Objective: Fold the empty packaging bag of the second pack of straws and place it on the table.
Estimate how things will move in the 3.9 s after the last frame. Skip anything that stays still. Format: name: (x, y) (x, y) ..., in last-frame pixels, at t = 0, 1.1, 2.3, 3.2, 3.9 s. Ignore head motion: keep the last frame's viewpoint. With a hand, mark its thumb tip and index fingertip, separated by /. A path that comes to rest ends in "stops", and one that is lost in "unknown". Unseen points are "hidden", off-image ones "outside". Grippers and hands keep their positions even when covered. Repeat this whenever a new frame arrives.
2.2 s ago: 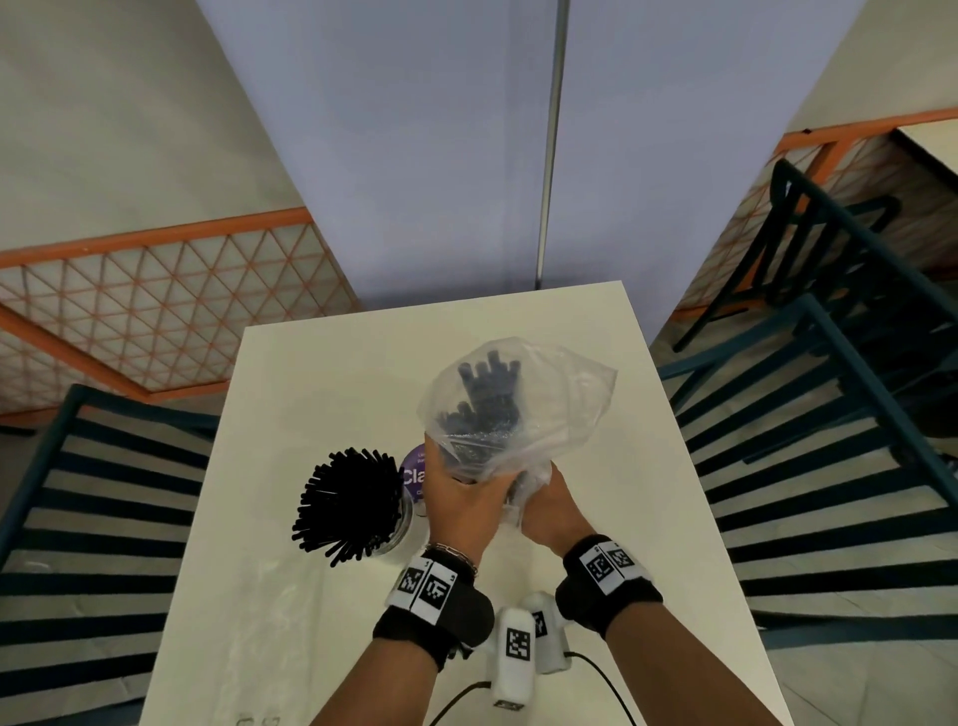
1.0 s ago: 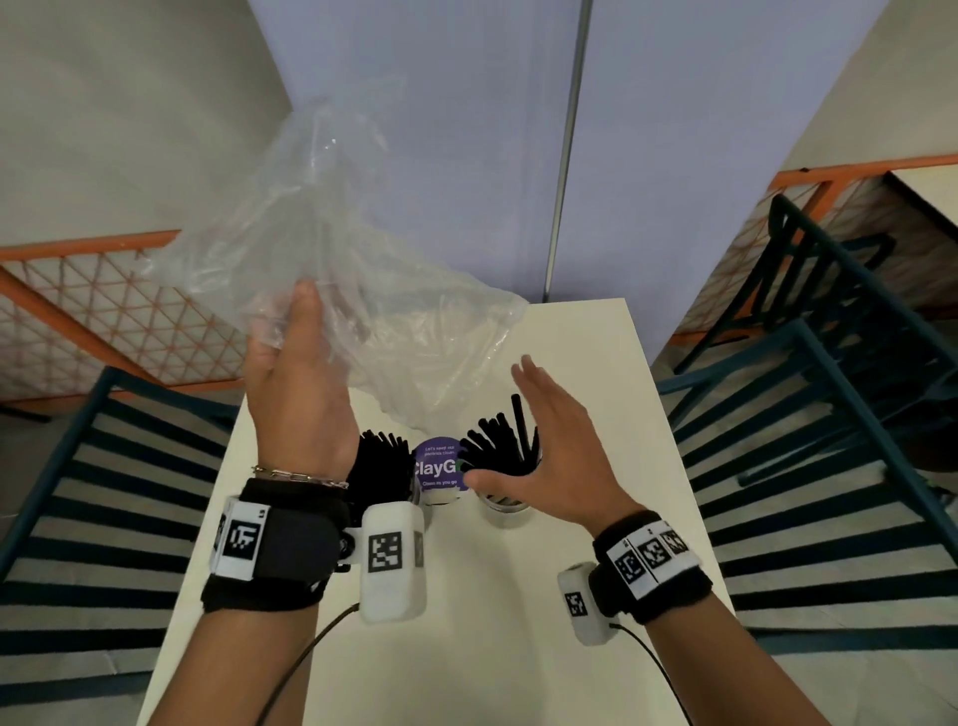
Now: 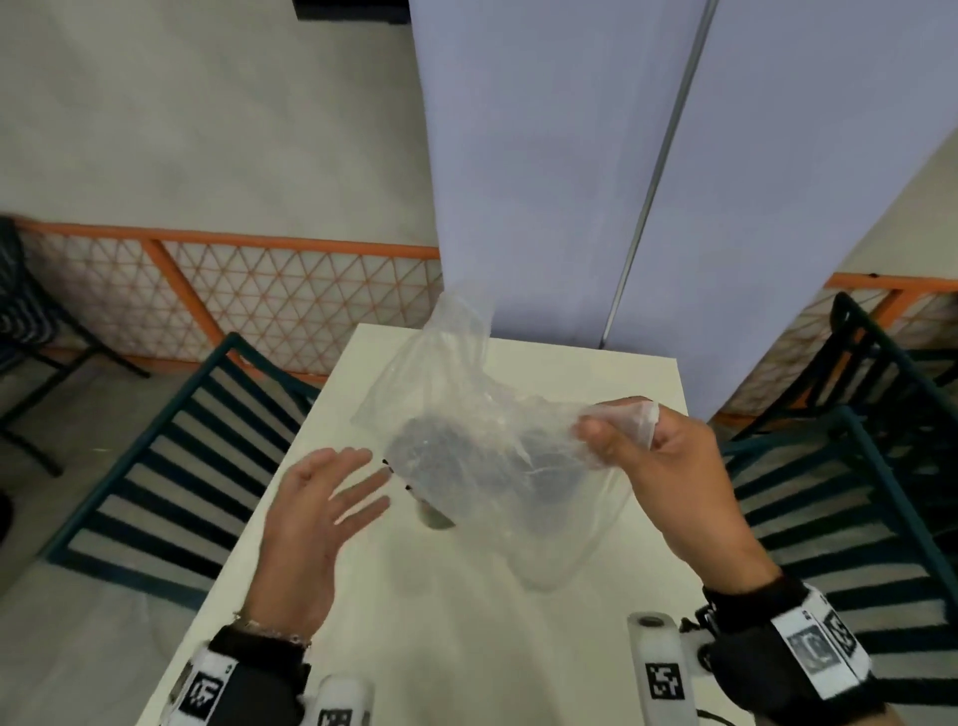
large clear plastic bag: (494, 446) (399, 572) (389, 616) (415, 558) (386, 583)
left hand: (351, 453)/(345, 448) (224, 440)/(234, 443) (319, 541)/(334, 517) (313, 460)/(321, 463) (347, 539)/(355, 516)
right hand: (587, 422)/(582, 420) (535, 488)/(518, 494) (534, 607)/(536, 538) (546, 534)/(555, 519) (441, 498)/(451, 485)

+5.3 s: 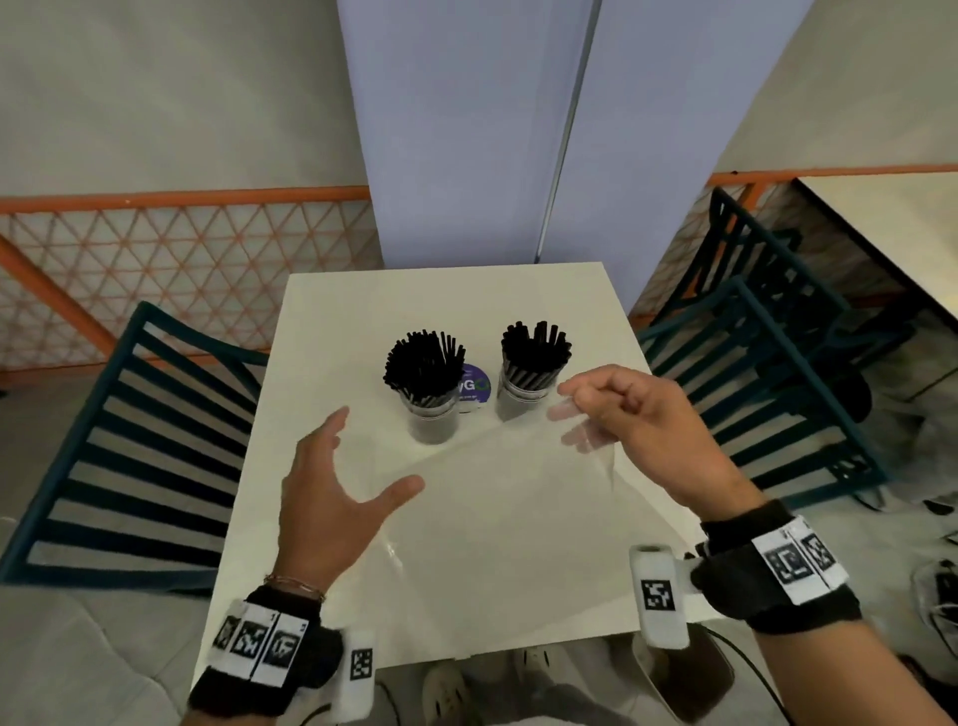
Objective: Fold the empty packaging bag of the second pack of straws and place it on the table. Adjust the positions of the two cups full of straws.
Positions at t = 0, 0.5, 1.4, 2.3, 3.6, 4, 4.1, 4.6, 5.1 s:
large clear plastic bag: (501, 516) (549, 480) (499, 520) (364, 572) (298, 509) stops
left hand: (418, 477)/(350, 411) (489, 412)/(509, 410) (434, 533)/(442, 525) (268, 584)/(286, 580) (437, 446)/(386, 389) (449, 431)/(431, 408) (448, 432)/(433, 412) (434, 416)/(420, 391) (446, 430)/(426, 388)
right hand: (584, 390)/(565, 392) (642, 475)/(627, 436) (594, 516)/(590, 509) (451, 485)/(459, 475) (435, 418)/(464, 348) (417, 411)/(439, 352) (405, 398)/(439, 343) (384, 372)/(448, 337) (399, 393)/(427, 337)

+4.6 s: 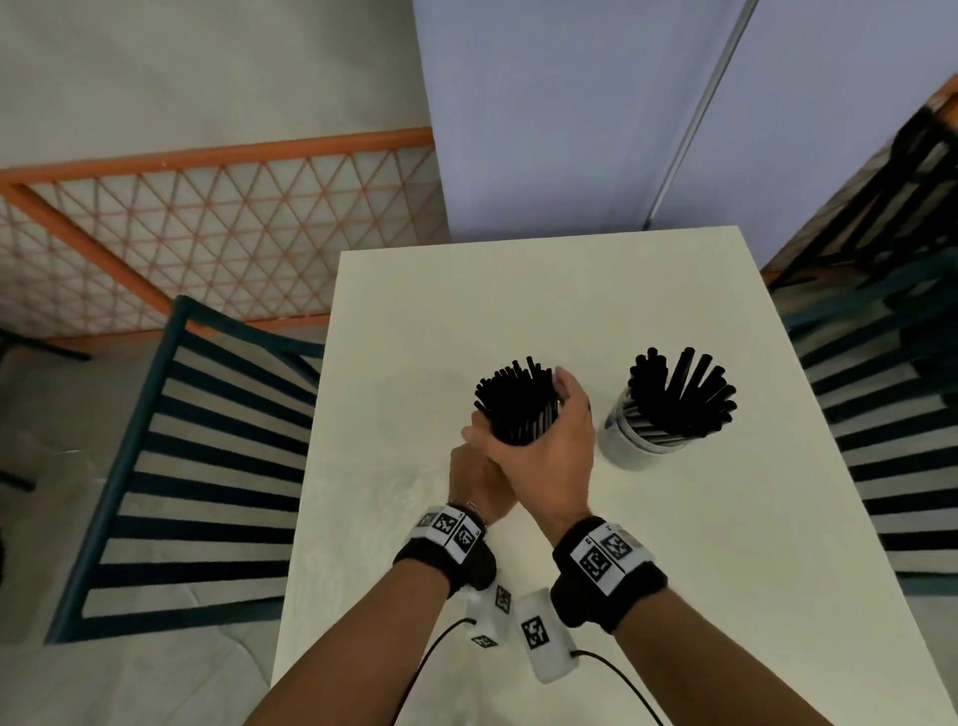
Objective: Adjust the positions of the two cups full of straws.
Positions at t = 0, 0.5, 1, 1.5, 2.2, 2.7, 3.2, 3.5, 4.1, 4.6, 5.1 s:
left hand: (525, 460)/(506, 424) (541, 484)/(514, 421) (553, 481)/(516, 415) (552, 472)/(513, 416) (510, 468)/(503, 429) (535, 460)/(523, 440) (552, 484)/(519, 395) (556, 480)/(513, 387) (548, 488)/(510, 419) (551, 482)/(509, 414) (612, 575)/(607, 529)
right hand: (467, 429)/(551, 370) (485, 451)/(520, 365) (487, 417)/(558, 376) (501, 385)/(505, 362) (485, 378)/(500, 345) (456, 381)/(511, 326) (472, 398)/(512, 333) (481, 388)/(502, 343) (564, 377)/(602, 323) (735, 438)/(798, 356) (727, 466)/(709, 365)

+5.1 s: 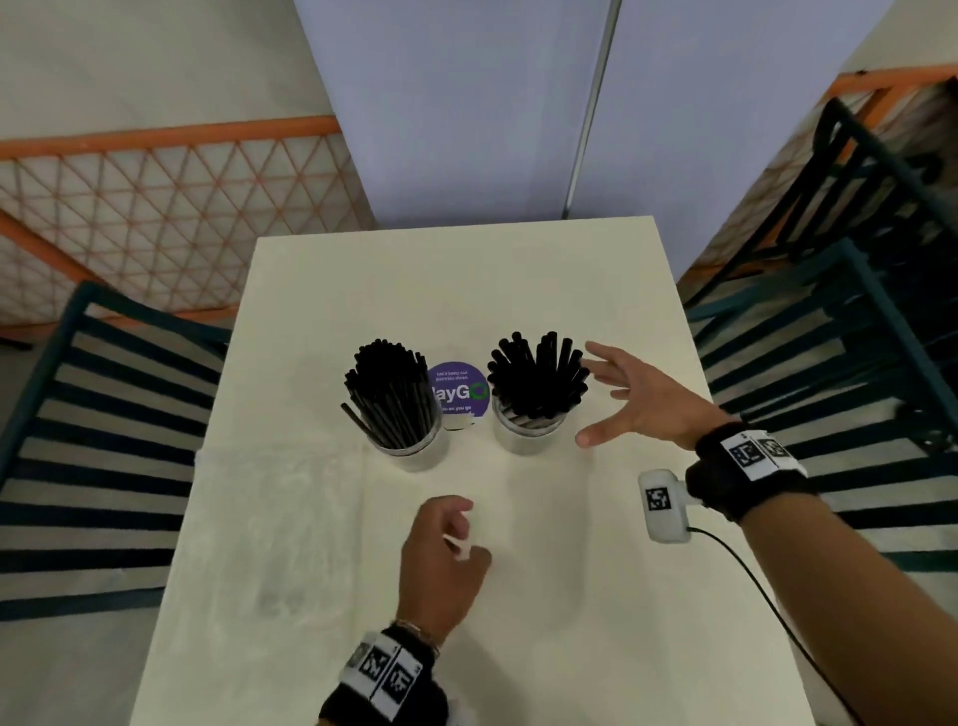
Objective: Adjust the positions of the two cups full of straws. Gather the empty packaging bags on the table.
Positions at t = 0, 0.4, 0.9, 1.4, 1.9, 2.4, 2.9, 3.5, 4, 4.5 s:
large clear plastic bag: (266, 576) (266, 576) (266, 576) (266, 576) (266, 576) (266, 576) (281, 574) (257, 645) (391, 618) (452, 602)
left hand: (479, 555)/(471, 510) (563, 442)/(515, 387) (518, 390)/(541, 388) (513, 384)/(531, 391) (553, 462)/(502, 395) (367, 555)/(373, 546) (270, 622)/(155, 630) outside (250, 646)/(256, 634) (352, 674)/(359, 660)
right hand: (578, 447)/(583, 350) (562, 433)/(517, 353) (494, 394)/(543, 343) (490, 383)/(560, 352) (490, 396)/(588, 348) (574, 546)/(586, 524) (402, 626)/(410, 579) (253, 598)/(260, 503) (465, 614)/(455, 599) (611, 683)/(549, 647)

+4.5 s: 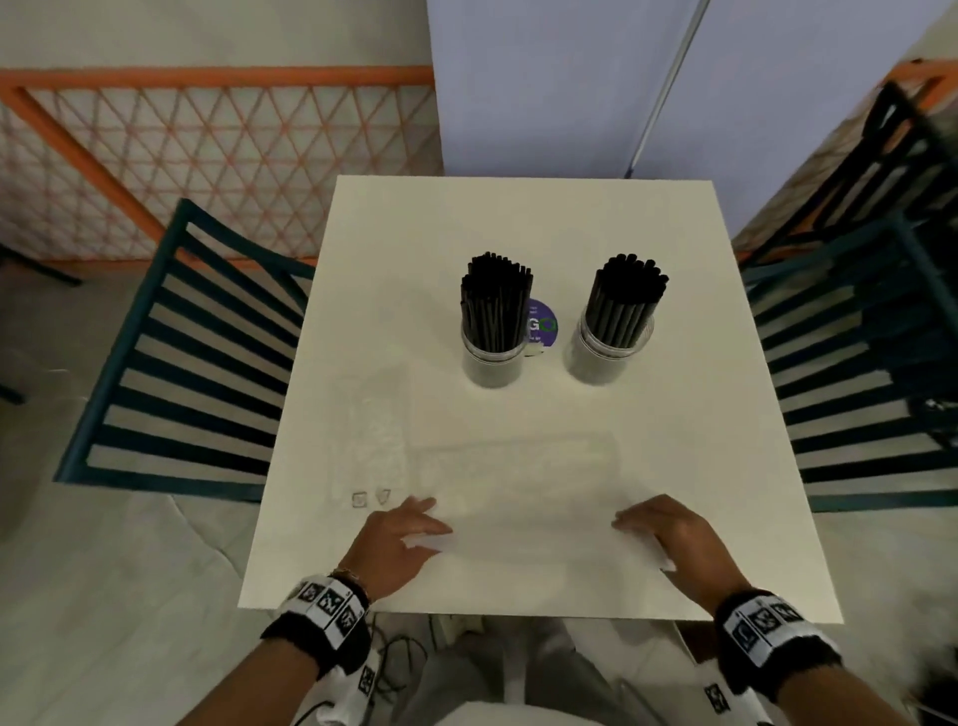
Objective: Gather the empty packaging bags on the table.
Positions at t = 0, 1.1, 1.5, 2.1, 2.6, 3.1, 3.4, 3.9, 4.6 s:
large clear plastic bag: (521, 501) (527, 492) (532, 496) (566, 490) (557, 493) (564, 489) (547, 502) (554, 498) (540, 477)
narrow clear plastic bag with printed symbols: (373, 442) (354, 445) (427, 456) (540, 499) (547, 502) (557, 499) (553, 507) (567, 500) (550, 478)
left hand: (443, 544)/(456, 527) (351, 498)/(284, 496) (360, 542)/(367, 532) (516, 524)/(494, 503) (518, 532)/(503, 479) (517, 532)/(509, 459) (545, 544)/(519, 513) (496, 539)/(527, 478) (538, 494)/(508, 519)
right hand: (669, 565)/(616, 533) (604, 493)/(630, 477) (604, 495)/(626, 484) (618, 502)/(628, 481) (641, 487)/(622, 468) (668, 468)/(662, 434) (557, 618)/(533, 529) (578, 539)/(557, 521) (549, 491)/(596, 493)

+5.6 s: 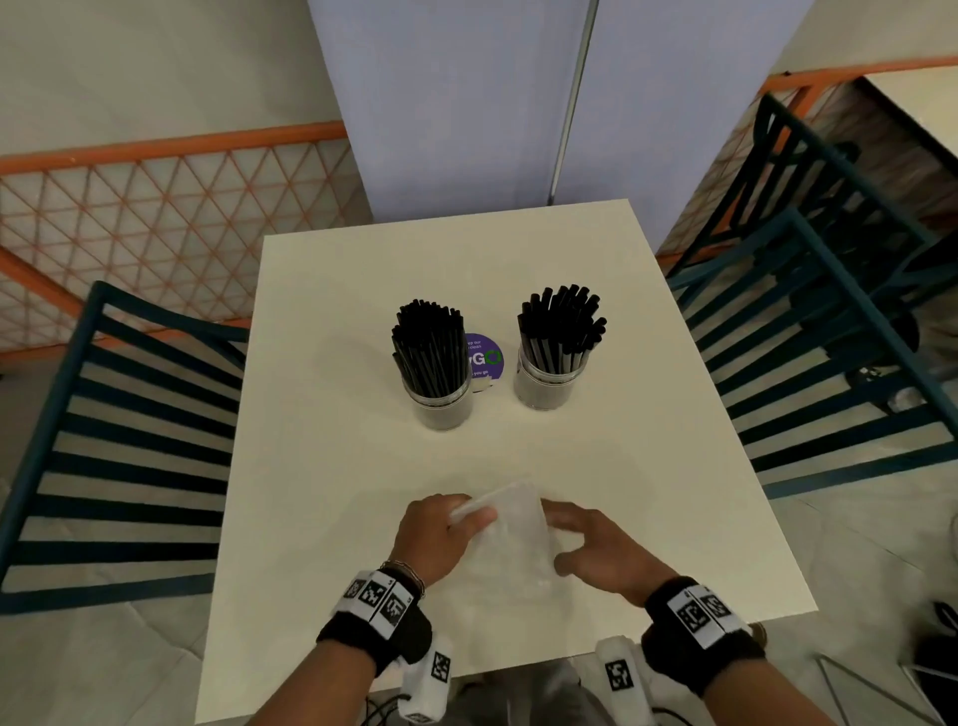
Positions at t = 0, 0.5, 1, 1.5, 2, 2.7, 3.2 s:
large clear plastic bag: (509, 542) (505, 541) (505, 465) (538, 452) (568, 440) (569, 446) (580, 454)
narrow clear plastic bag with printed symbols: (509, 542) (505, 541) (505, 465) (538, 452) (568, 440) (569, 446) (580, 454)
clear cup of thick black straws: (555, 346) (555, 346) (555, 346) (544, 326) (551, 330) (559, 328) (565, 327)
left hand: (493, 508)/(459, 537) (502, 528)/(499, 517) (526, 484)/(503, 474) (543, 455)/(543, 445) (527, 464)/(545, 450) (528, 461)/(547, 448) (544, 482)/(562, 450)
right hand: (559, 574)/(526, 508) (534, 537)/(529, 519) (549, 398)/(632, 343) (509, 317)/(565, 271) (522, 335)/(524, 304) (547, 349)/(518, 302) (565, 326)/(534, 261)

